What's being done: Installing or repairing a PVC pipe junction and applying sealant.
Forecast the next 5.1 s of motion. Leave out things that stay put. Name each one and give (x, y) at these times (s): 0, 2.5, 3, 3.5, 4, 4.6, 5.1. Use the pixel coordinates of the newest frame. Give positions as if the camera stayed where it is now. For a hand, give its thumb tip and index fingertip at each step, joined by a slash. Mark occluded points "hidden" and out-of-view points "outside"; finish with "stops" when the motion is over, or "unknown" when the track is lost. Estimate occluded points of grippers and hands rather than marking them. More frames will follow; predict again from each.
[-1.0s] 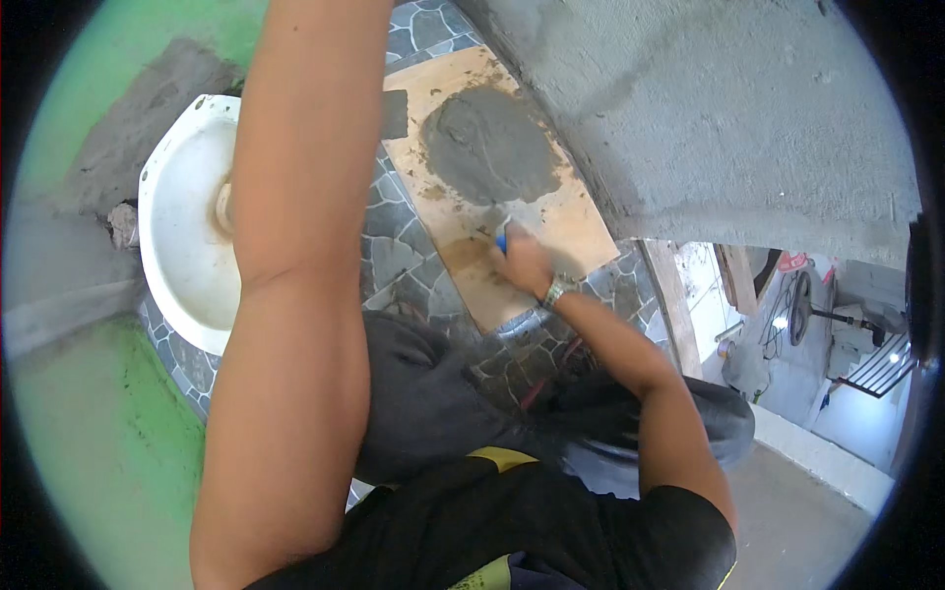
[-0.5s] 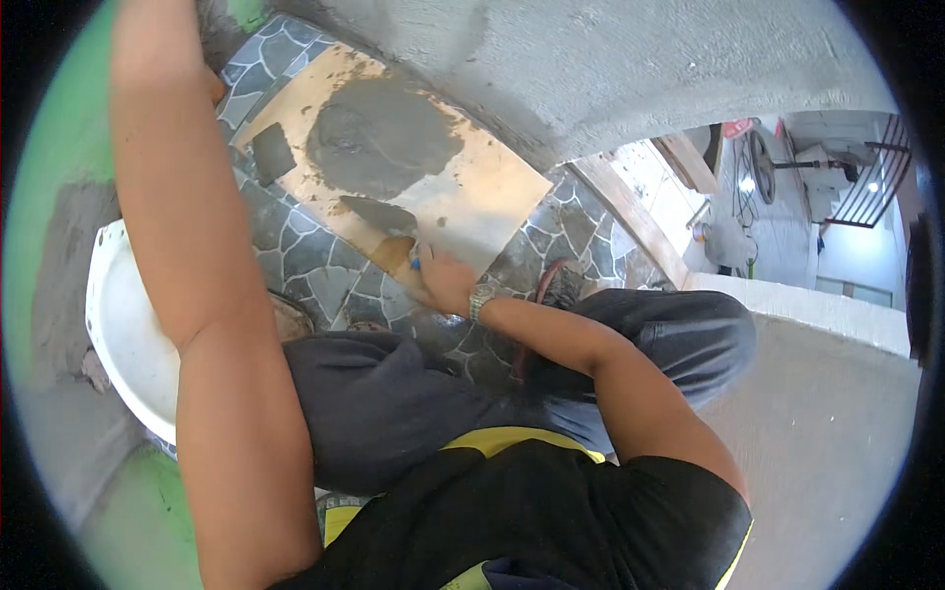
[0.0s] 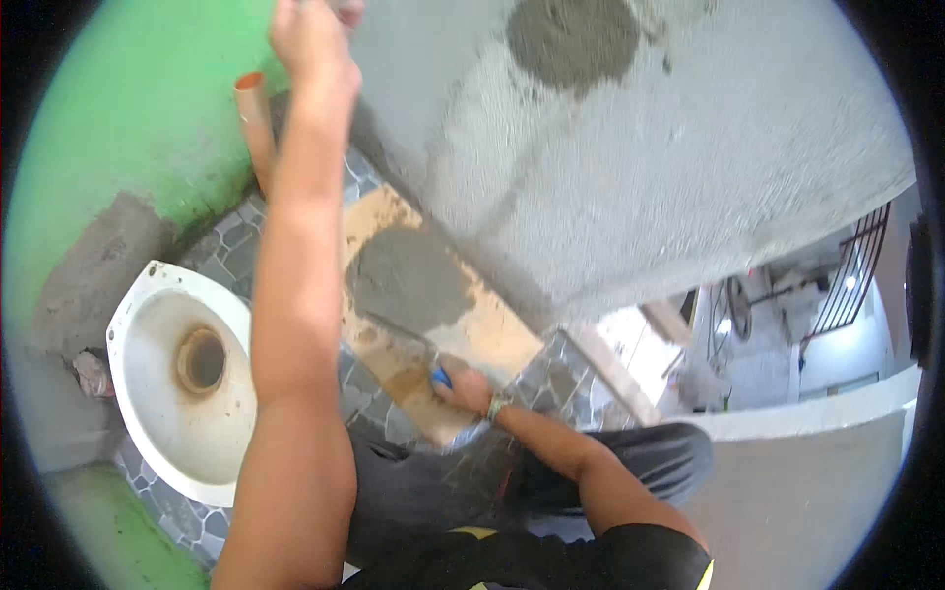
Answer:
blue-handled trowel: (415, 348) (480, 339) (480, 339) (480, 339) (480, 339) (480, 339) hidden
left hand: outside (605, 500)/(522, 539) (534, 415)/(511, 368) (594, 531)/(576, 474) (696, 568)/(662, 550) (796, 269)/(791, 292) (769, 130)/(755, 128)

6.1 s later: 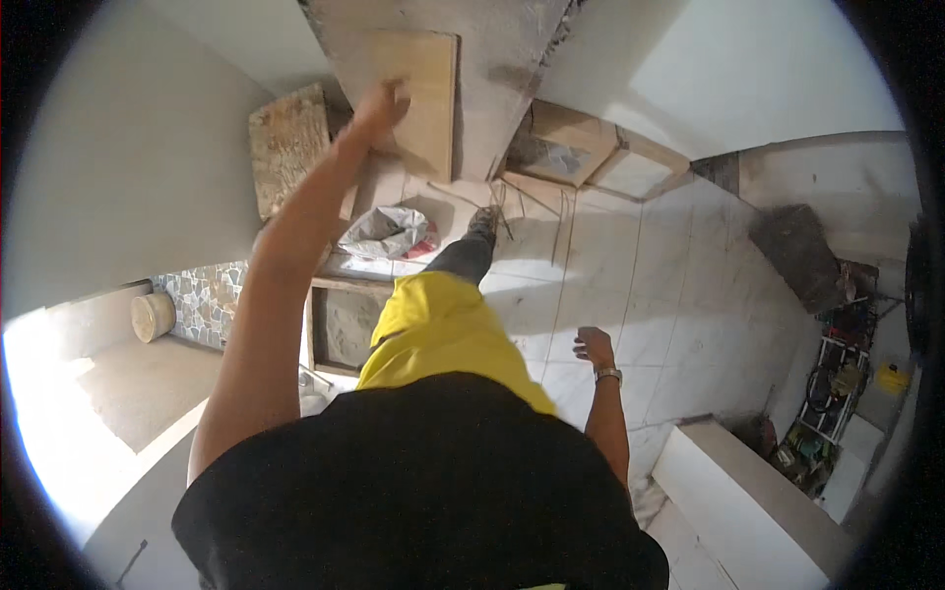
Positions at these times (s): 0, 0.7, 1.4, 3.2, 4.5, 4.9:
light brown plywood plank: (416, 106) (435, 112) (461, 138) (715, 139) (722, 150) (722, 150)
large gray-brown door panel: (465, 37) (465, 37) (465, 37) (465, 37) outside outside
left hand: (401, 95)/(397, 77) (401, 67)/(404, 32) (457, 120)/(460, 111) (714, 160)/(712, 156) (488, 323)/(481, 315) (595, 375)/(594, 372)
right hand: (584, 329)/(580, 328) (632, 338)/(625, 336) (660, 315)/(652, 319) (702, 247)/(698, 248) outside outside

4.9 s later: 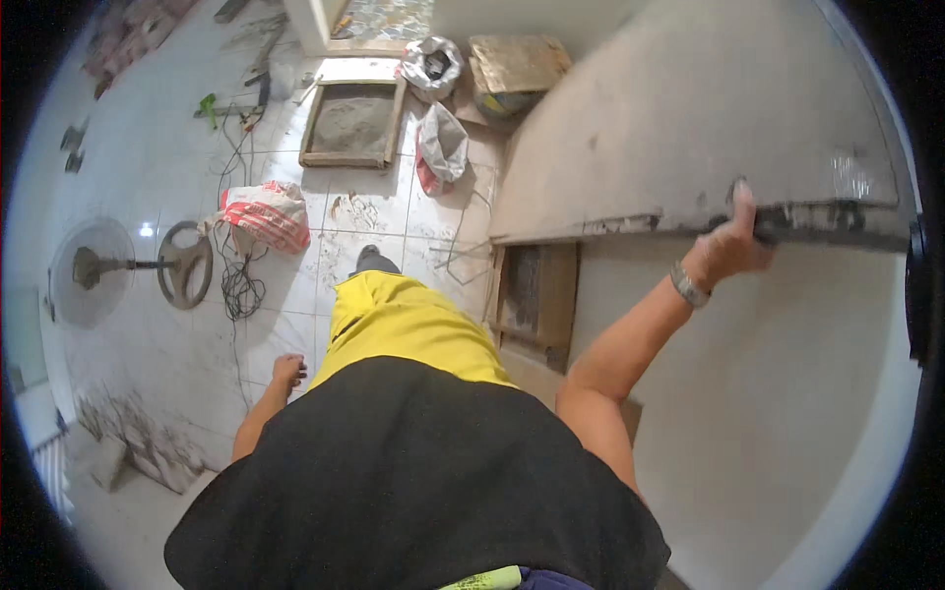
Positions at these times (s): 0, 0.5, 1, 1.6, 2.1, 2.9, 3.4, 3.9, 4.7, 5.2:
large gray-brown door panel: (694, 133) (618, 194) (677, 202) (677, 129) outside outside outside outside outside outside
left hand: (302, 353)/(304, 354) (258, 274)/(261, 269) (288, 290)/(292, 285) outside outside unknown
right hand: (741, 183)/(754, 188) (697, 176)/(722, 189) (719, 225)/(732, 233) (749, 346)/(787, 315) (803, 310)/(808, 271) outside outside outside (227, 3)/outside outside

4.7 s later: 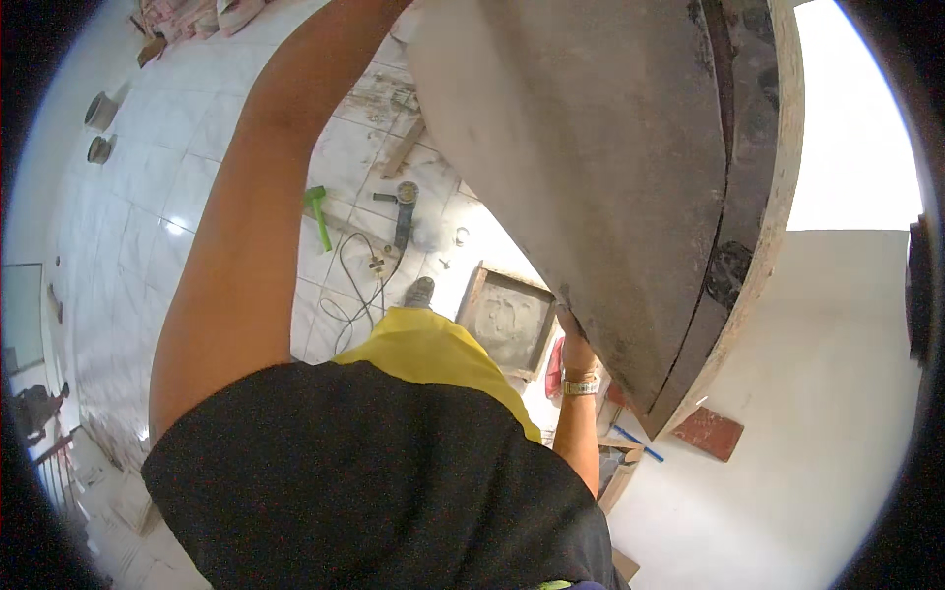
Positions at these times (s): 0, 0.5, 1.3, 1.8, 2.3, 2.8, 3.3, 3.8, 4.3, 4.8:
large gray-brown door panel: (613, 170) (626, 177) (492, 106) (395, 5) (320, 144) (537, 54) (461, 35) (545, 5) (406, 70) (361, 118)
left hand: outside outside outside outside (162, 55)/(155, 51) outside (401, 45)/(389, 42) (413, 92)/(427, 88) (359, 86)/(381, 80) (314, 148)/(333, 141)
right hand: (557, 307)/(577, 293) (602, 279)/(612, 268) (670, 139)/(684, 110) (603, 79)/(619, 52) (499, 210)/(527, 159) (496, 170)/(523, 137) (484, 14)/(508, 19) (494, 23)/(509, 14) outside (256, 31)/(315, 24)

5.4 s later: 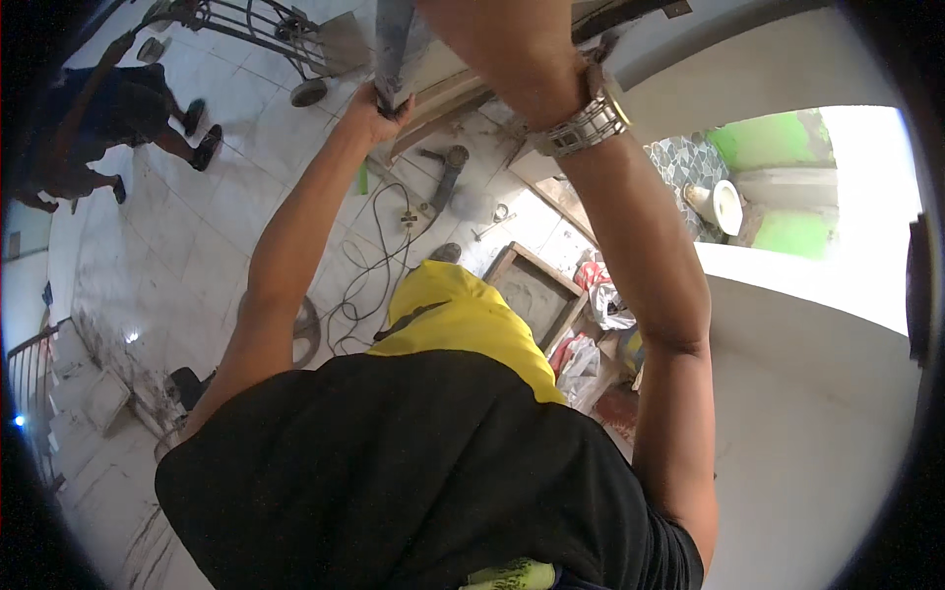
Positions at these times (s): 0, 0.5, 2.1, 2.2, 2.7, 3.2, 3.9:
large gray-brown door panel: (428, 59) (438, 45) outside outside (562, 441) stops
left hand: (380, 77)/(400, 72) (391, 62)/(408, 61) (410, 119)/(435, 135) (413, 143)/(429, 155) (597, 330)/(594, 324) (613, 394)/(621, 386) (549, 455)/(550, 451)
right hand: outside outside (602, 202)/(614, 195) (583, 271)/(592, 272) (567, 403)/(558, 399) (620, 509)/(619, 491) (509, 516)/(508, 513)

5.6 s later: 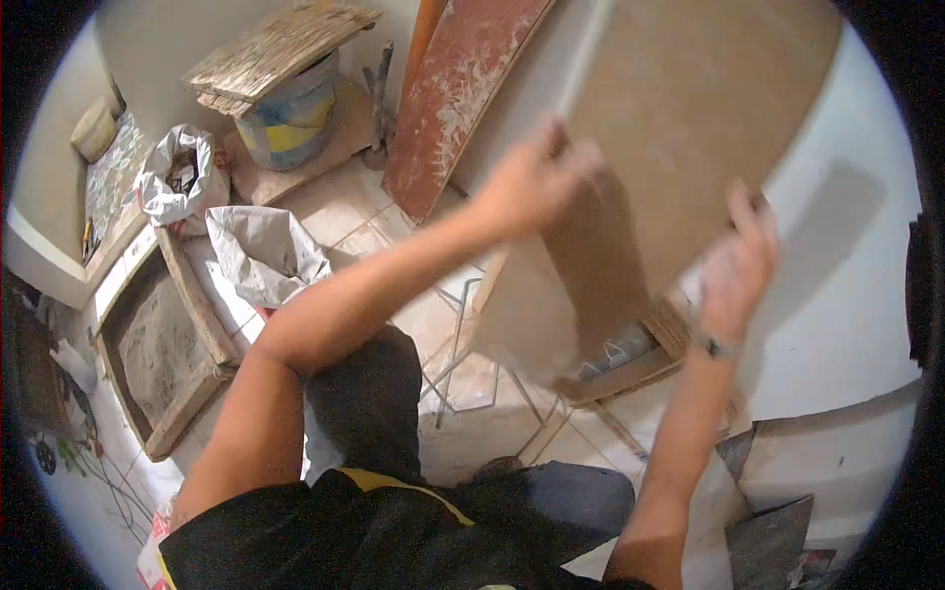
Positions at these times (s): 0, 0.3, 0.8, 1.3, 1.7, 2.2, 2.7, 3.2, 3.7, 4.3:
light brown plywood plank: (657, 162) (478, 83) (458, 62) (435, 97) (445, 100) stops
cardboard box of stone-pattern tiles: (628, 361) (628, 361) (628, 361) (588, 297) (589, 296) (596, 300) (601, 311) (602, 325) (628, 399) (672, 430)
left hand: (595, 159)/(576, 129) (448, 13)/(447, 13) (415, 35)/(409, 30) (432, 52)/(413, 35) (507, 136)/(508, 132) (529, 220)/(536, 225) (542, 221)/(549, 239) (533, 207)/(543, 221) (566, 287)/(570, 298) (648, 363)/(653, 366)
right hand: (744, 191)/(742, 181) (544, 61)/(560, 69) (498, 70)/(510, 73) (682, 306)/(694, 297) (678, 344)/(711, 308) (686, 330)/(709, 314) (693, 348)/(695, 346) (666, 376)/(669, 374) (691, 452)/(691, 450) (733, 471)/(740, 468)

